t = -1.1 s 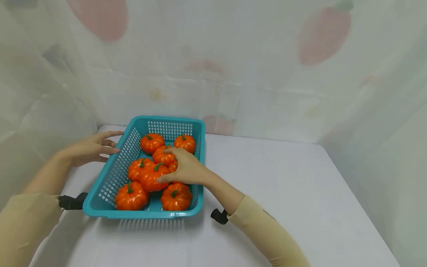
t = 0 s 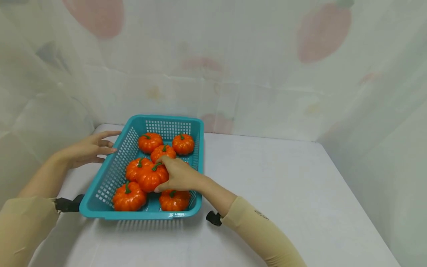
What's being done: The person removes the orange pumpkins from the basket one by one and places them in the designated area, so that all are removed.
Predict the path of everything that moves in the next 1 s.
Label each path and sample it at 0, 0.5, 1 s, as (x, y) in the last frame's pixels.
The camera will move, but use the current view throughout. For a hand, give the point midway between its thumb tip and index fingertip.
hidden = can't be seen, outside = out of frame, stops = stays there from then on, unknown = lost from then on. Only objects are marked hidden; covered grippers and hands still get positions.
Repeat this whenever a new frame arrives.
small orange pumpkin: (153, 177) (155, 176) (166, 155)
right hand: (149, 178) (150, 175) (164, 154)

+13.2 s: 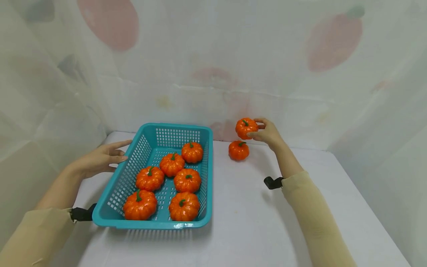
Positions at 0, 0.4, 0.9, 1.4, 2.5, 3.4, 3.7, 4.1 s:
small orange pumpkin: (247, 128) (255, 135) (262, 144) (261, 150) stops
right hand: (247, 127) (256, 133) (263, 142) (261, 148) (264, 145) (231, 131) (204, 131) (182, 129)

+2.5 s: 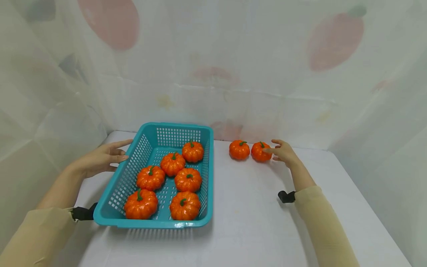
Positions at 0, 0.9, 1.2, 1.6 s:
right hand: (264, 145) (231, 130) (205, 130) (182, 129)

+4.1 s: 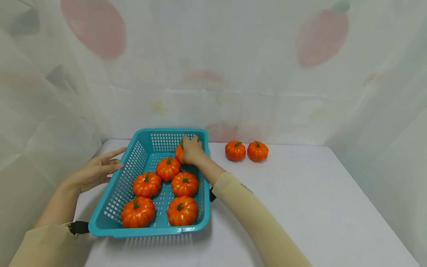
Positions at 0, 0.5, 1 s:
small orange pumpkin: (185, 154) (183, 148) (185, 140)
right hand: (177, 150) (173, 146) (177, 136)

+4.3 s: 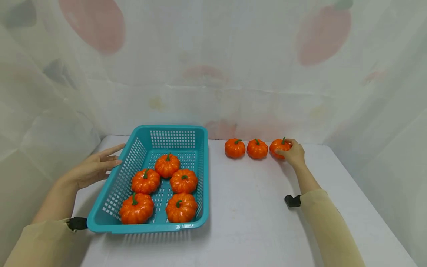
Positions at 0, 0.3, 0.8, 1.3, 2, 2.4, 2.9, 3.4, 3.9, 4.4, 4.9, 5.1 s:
right hand: (278, 145) (278, 147) (277, 147) (278, 146) (275, 131) (260, 126) (227, 128) (193, 138) (172, 143) (160, 149) (159, 159) (160, 161)

